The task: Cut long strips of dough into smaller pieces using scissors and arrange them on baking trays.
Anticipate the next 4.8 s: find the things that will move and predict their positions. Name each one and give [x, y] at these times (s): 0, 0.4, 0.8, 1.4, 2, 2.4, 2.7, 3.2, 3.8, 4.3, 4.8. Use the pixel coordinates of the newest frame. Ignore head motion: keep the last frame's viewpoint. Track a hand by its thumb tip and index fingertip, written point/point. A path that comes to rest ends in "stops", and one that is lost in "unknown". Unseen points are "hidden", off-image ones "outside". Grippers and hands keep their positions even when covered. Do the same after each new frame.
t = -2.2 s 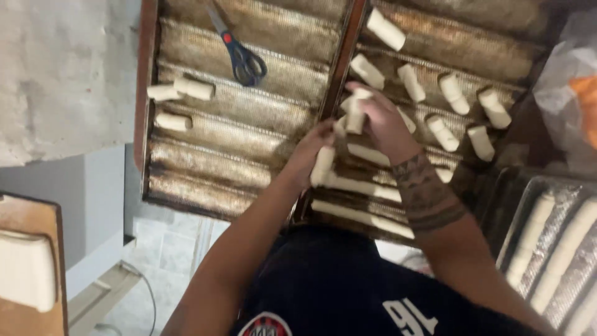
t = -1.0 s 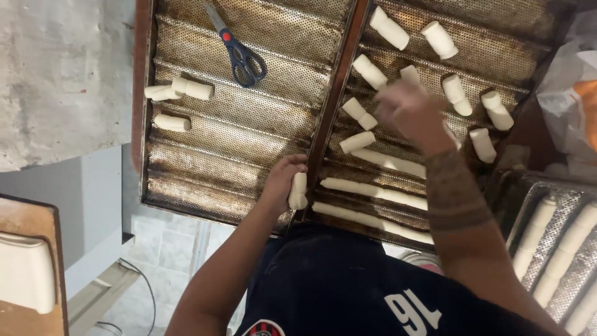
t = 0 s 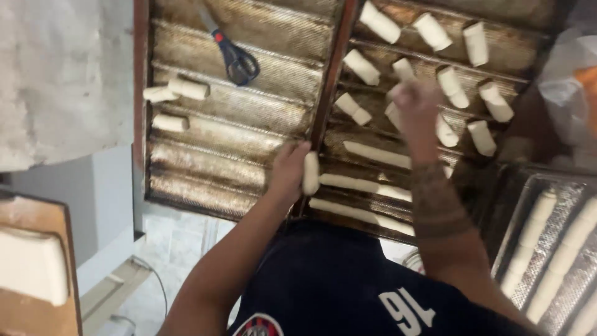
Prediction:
short dough piece: [311, 173] [342, 162] [526, 55] [522, 60] stops
short dough piece: [312, 188] [323, 179] [302, 194] [323, 157] outside outside outside stops
short dough piece: [188, 88] [188, 88] [188, 88] [188, 88] [188, 88] [188, 88] [190, 91] [284, 89] outside outside outside
short dough piece: [160, 94] [160, 94] [160, 94] [160, 94] [160, 94] [160, 94] [181, 110] [215, 134] [256, 163] [349, 114] outside
short dough piece: [170, 122] [170, 122] [170, 122] [170, 122] [170, 122] [170, 122] [170, 122] [180, 121] [238, 164] [315, 115] [303, 157]
left hand: [308, 145]/[309, 148] [325, 134]/[326, 145] [302, 153]/[309, 163] [315, 122]/[321, 130] [259, 171]/[262, 162] [212, 169]/[203, 161] [182, 129]/[171, 90] [183, 131]/[174, 117] [260, 176]/[246, 155] [325, 116]/[326, 116] [312, 161]/[314, 157]
right hand: [402, 108]/[399, 93] [352, 166]/[338, 149] [516, 67]/[551, 45] [413, 97]/[409, 97] [389, 8]/outside outside [189, 110]/[186, 85] [279, 89]/[279, 85] outside [345, 120]/[348, 106] outside

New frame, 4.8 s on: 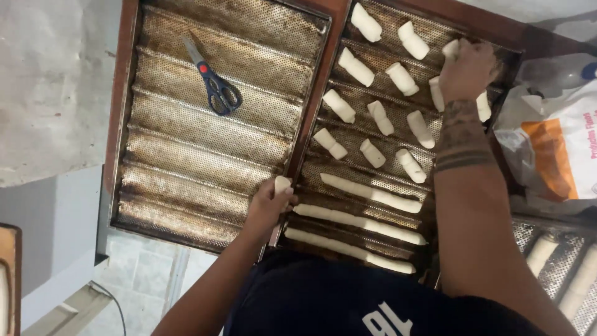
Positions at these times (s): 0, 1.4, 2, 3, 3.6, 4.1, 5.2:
blue-handled scissors: [212, 80] [212, 80] [212, 80] [212, 80] [212, 80] [212, 80] [147, 129]
short dough piece: [282, 186] [496, 61] [500, 77] [489, 60] [484, 91] [484, 91] hidden
left hand: [290, 190]/[292, 185] [247, 226]/[253, 221] [251, 220]/[255, 213] [258, 230]/[258, 220] [263, 257]/[266, 244] [218, 271]/[217, 262] [169, 316]/[172, 309]
right hand: [457, 53]/[468, 37] [507, 73]/[510, 64] [454, 60]/[467, 50] [488, 66]/[506, 60] [347, 253]/[355, 247] [326, 276]/[331, 268] [203, 111]/[218, 108]

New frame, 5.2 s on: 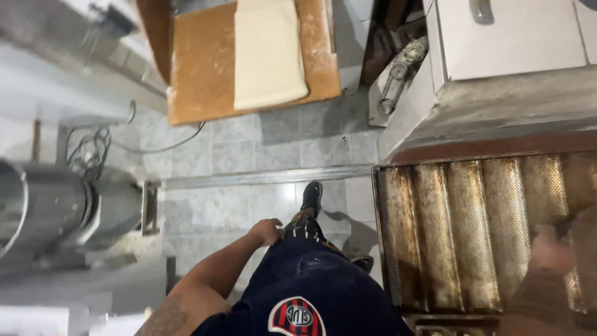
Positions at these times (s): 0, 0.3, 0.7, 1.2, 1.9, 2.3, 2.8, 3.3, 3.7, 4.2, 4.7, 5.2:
blue-handled scissors: [532, 202] [524, 196] [510, 55] hidden hidden hidden hidden hidden hidden [496, 33] stops
long dough strip: hidden hidden hidden hidden outside outside outside outside outside outside [467, 318] [477, 239]
long dough strip: hidden hidden hidden hidden outside outside outside outside outside outside [489, 331] [486, 239]
long dough strip: hidden hidden hidden hidden outside outside outside outside outside outside outside [506, 240]
long dough strip: hidden hidden hidden hidden outside outside outside outside outside outside outside [519, 236]
left hand: [284, 230]/[281, 225] [293, 173]/[291, 173] [294, 157]/[298, 158] [312, 172]/[318, 180] [288, 292]/[296, 285] [284, 287]/[292, 281] [281, 295]/[289, 290] [281, 294]/[291, 290] [298, 292]/[310, 291] [325, 242]/[331, 234] [345, 171]/[345, 166] [367, 138]/[369, 133]
right hand: [542, 227]/[541, 234] [513, 191]/[510, 195] [476, 63]/[519, 71] [275, 302]/[269, 307] [162, 334]/[158, 329] outside outside/[171, 333] outside/[188, 328] outside outside outside [510, 311]/[508, 311]

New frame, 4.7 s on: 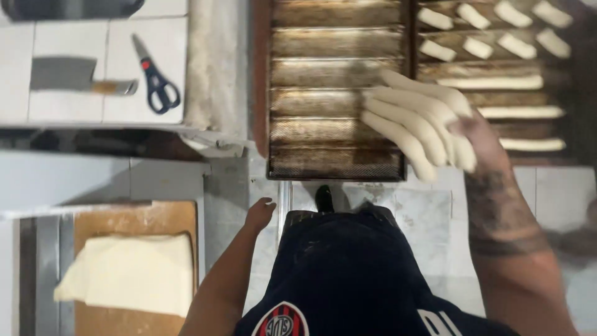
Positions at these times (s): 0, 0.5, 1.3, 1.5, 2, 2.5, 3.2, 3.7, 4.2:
blue-handled scissors: [155, 79] [155, 79] [308, 94] [350, 110] [338, 132] [327, 130] [340, 135] [350, 127] [374, 140]
long dough strip: [401, 140] [344, 103] [344, 103] [344, 103] [352, 110] [345, 104] [354, 101] [361, 105] [370, 115]
long dough strip: [412, 124] [345, 95] stops
long dough strip: [424, 110] [346, 82] stops
long dough strip: [437, 96] [343, 72] stops
left hand: [275, 204]/[271, 201] [241, 188]/[237, 185] [307, 131]/[298, 96] [325, 126]/[319, 108] [310, 115]/[300, 115] [302, 109]/[302, 105] [306, 117]/[303, 103] [325, 126]/[324, 118] [347, 123]/[346, 109]
right hand: [450, 129]/[435, 108] [406, 88]/[408, 87] [319, 109]/[310, 116] [334, 110]/[345, 130] [348, 139]/[338, 151] [331, 140]/[326, 152] [342, 146]/[338, 150] [354, 134]/[347, 140] [376, 149]/[367, 153]

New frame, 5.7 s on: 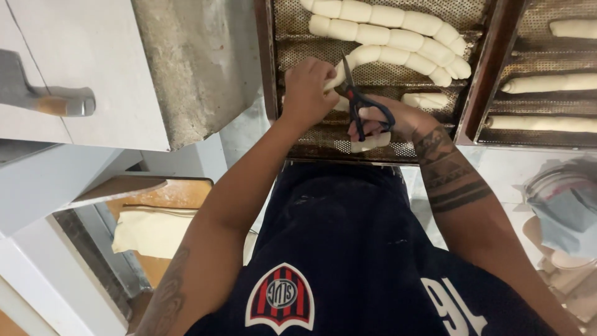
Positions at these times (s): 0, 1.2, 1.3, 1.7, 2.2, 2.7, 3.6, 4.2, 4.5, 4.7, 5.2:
blue-handled scissors: [356, 101] [410, 114] [418, 120] [427, 112] [432, 130] [382, 105] [377, 111] [390, 106] [415, 118] [416, 114] [422, 105]
long dough strip: [384, 55] [386, 63] [394, 66] [412, 86] [429, 81] stops
long dough strip: [390, 38] [390, 38] [390, 38] [390, 38] [390, 38] [388, 43] [392, 57] [426, 62] [432, 64] [432, 66] [439, 65]
left hand: [330, 92]/[329, 80] [372, 75]/[370, 59] [388, 77]/[380, 60] [384, 111]/[382, 107] [364, 136]/[361, 122] [326, 45]/[321, 31] [349, 64]/[352, 39] [347, 81]/[352, 64] [387, 66]/[401, 55] [396, 74]/[400, 63] [385, 93]/[390, 85]
right hand: [356, 113]/[350, 112] [404, 132]/[396, 133] [415, 134]/[402, 134] [421, 126]/[412, 123] [428, 149]/[431, 144] [379, 122]/[369, 118] [373, 122]/[363, 123] [379, 122]/[384, 127] [413, 130]/[396, 133] [417, 121]/[394, 128] [411, 119]/[407, 126]

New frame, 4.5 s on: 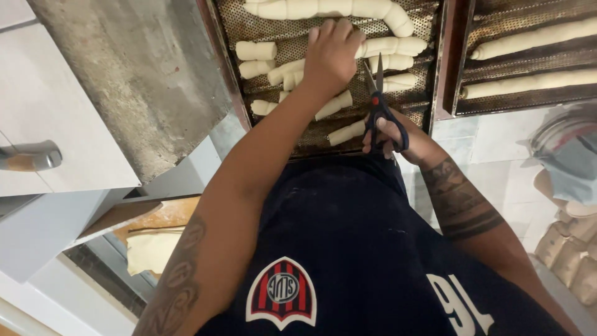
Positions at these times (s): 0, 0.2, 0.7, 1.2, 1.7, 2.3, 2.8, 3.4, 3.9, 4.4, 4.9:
blue-handled scissors: [378, 105] [378, 101] [384, 91] [321, 81] [296, 56] [333, 53] [362, 57] [383, 44] outside [497, 9] [485, 25]
long dough strip: [334, 7] [334, 7] [334, 7] [334, 6] [335, 7] [358, 10] [364, 6] [383, 14] stops
short dough piece: hidden hidden hidden hidden hidden hidden hidden [342, 22] [293, 127] [286, 150] [262, 154]
left hand: [345, 54]/[357, 40] [355, 60]/[358, 49] [347, 83]/[351, 73] [267, 20]/[270, 11] [266, 37]/[264, 22] [307, 24]/[309, 21] [325, 17]/outside [333, 29]/[335, 25] [306, 132]/[297, 119] [297, 153]/[286, 142] [273, 161]/[265, 148]
right hand: [376, 119]/[364, 122] [377, 110]/[361, 118] [373, 108]/[373, 114] [320, 92]/[310, 97] [293, 77]/[304, 88] [333, 58]/[320, 78] [361, 67]/[347, 85] [367, 62]/[371, 67] outside [481, 47]/[502, 28] [405, 85]/[416, 72]

